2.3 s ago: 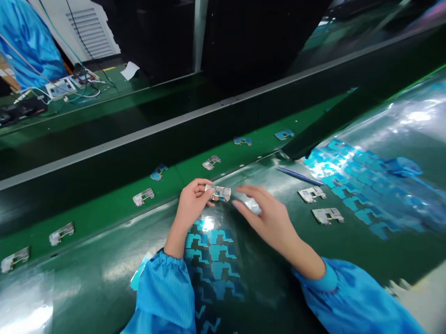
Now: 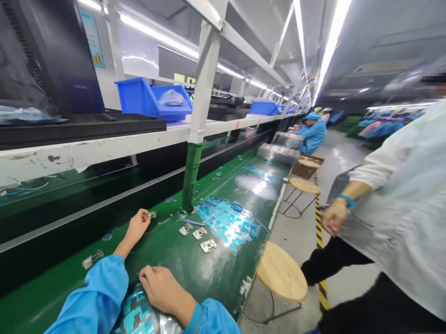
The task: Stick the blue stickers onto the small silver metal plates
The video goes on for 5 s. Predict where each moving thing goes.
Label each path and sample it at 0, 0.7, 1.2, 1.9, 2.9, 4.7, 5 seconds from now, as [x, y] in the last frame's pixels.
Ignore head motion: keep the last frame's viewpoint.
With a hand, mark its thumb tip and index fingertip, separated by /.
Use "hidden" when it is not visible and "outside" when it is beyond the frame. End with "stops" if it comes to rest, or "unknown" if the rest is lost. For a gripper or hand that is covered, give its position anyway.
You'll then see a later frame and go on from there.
small silver metal plate: [151, 215] [130, 252] [137, 254] [140, 253] [144, 255] [148, 232] [169, 219]
blue sticker: hidden [146, 248] [144, 257] [144, 256] [145, 258] [148, 231] [170, 218]
left hand: [149, 220]/[148, 217] [133, 260]/[131, 250] [137, 263]/[135, 251] stops
right hand: [141, 283]/[139, 281] [146, 240]/[151, 241] [144, 249]/[149, 250] [143, 246]/[149, 248] [144, 245]/[148, 248] [143, 225]/[154, 230] [164, 203]/[166, 205]

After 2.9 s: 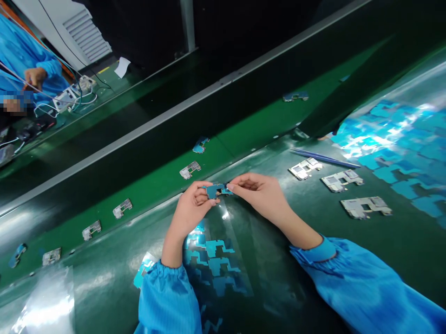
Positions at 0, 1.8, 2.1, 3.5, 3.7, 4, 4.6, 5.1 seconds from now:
small silver metal plate: [218, 190] [278, 202] [277, 154] [312, 155] stops
small silver metal plate: [190, 170] [190, 170] [190, 170] hidden hidden [409, 272] [398, 252] [391, 239]
small silver metal plate: [122, 208] [122, 208] [122, 208] [122, 208] [122, 208] [122, 208] [122, 208] [178, 206]
small silver metal plate: [91, 229] [91, 229] [91, 229] [91, 229] [91, 229] [91, 229] [144, 197] [128, 178]
blue sticker: [217, 190] [276, 199] [277, 152] [311, 155] stops
right hand: [227, 185]/[231, 188] [251, 164]/[264, 173] [300, 105]/[293, 112] unknown

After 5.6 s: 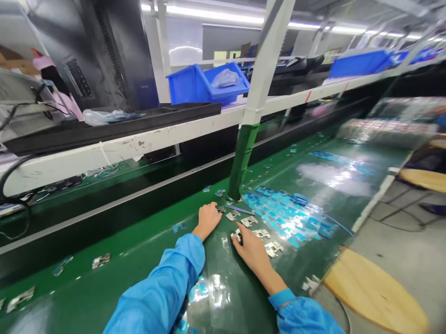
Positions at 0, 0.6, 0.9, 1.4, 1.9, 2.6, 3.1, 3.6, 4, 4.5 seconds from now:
small silver metal plate: [101, 262] [101, 262] [101, 262] [101, 262] [101, 262] [101, 262] [129, 249] [154, 257] [170, 270] [170, 272]
blue sticker: hidden hidden hidden [165, 298] [169, 289] [175, 276] [180, 249] [187, 235] [177, 256] [176, 271]
clear sheet of blue stickers: hidden hidden hidden [167, 312] [164, 298] [183, 306] [178, 311] stops
left hand: [221, 214]/[218, 206] [202, 306]/[203, 275] outside/[183, 289] outside/[139, 328] [163, 293]/[164, 286] [175, 326]/[174, 299] [127, 252]/[128, 244] [153, 255]/[149, 249] [174, 283]/[171, 266] [175, 283]/[172, 269]
right hand: [236, 234]/[236, 223] [223, 269]/[218, 257] [204, 255]/[200, 246] [173, 307]/[162, 275] [173, 294]/[165, 285] [184, 272]/[181, 268] [189, 253]/[191, 253] [194, 244]/[195, 246] [185, 256]/[187, 255] [182, 266]/[186, 265]

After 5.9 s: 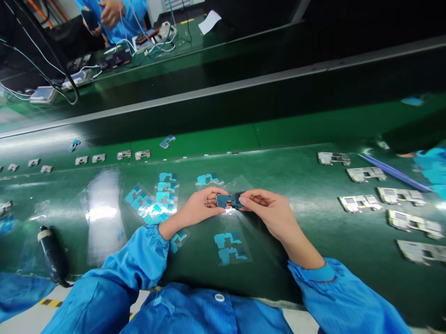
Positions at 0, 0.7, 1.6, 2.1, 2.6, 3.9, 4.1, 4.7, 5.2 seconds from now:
small silver metal plate: [228, 201] [228, 203] [231, 201] [230, 201] [228, 205] [227, 206] [229, 206] [240, 204] [252, 187]

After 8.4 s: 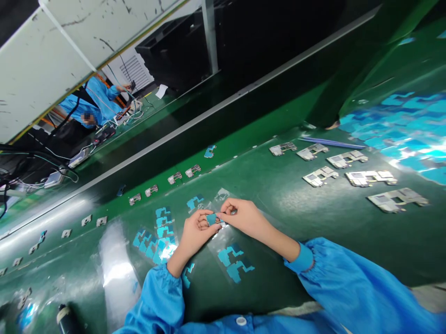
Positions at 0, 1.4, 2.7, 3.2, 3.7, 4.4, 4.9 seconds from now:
small silver metal plate: [213, 220] [209, 217] [213, 214] [215, 215] [214, 217] [210, 222] [262, 185]
blue sticker: [213, 219] [208, 216] [213, 213] [213, 214] [213, 216] [210, 222] [260, 184]
left hand: [222, 226]/[212, 215] [220, 231]/[216, 215] [220, 226]/[214, 216] [220, 226]/[213, 216] [220, 226]/[212, 216] [213, 223]/[206, 217] [214, 227]/[217, 224]
right hand: [219, 214]/[223, 216] [222, 215]/[228, 216] [221, 212]/[226, 216] [222, 213]/[225, 216] [222, 213]/[225, 216] [214, 222]/[214, 214] [269, 176]/[273, 173]

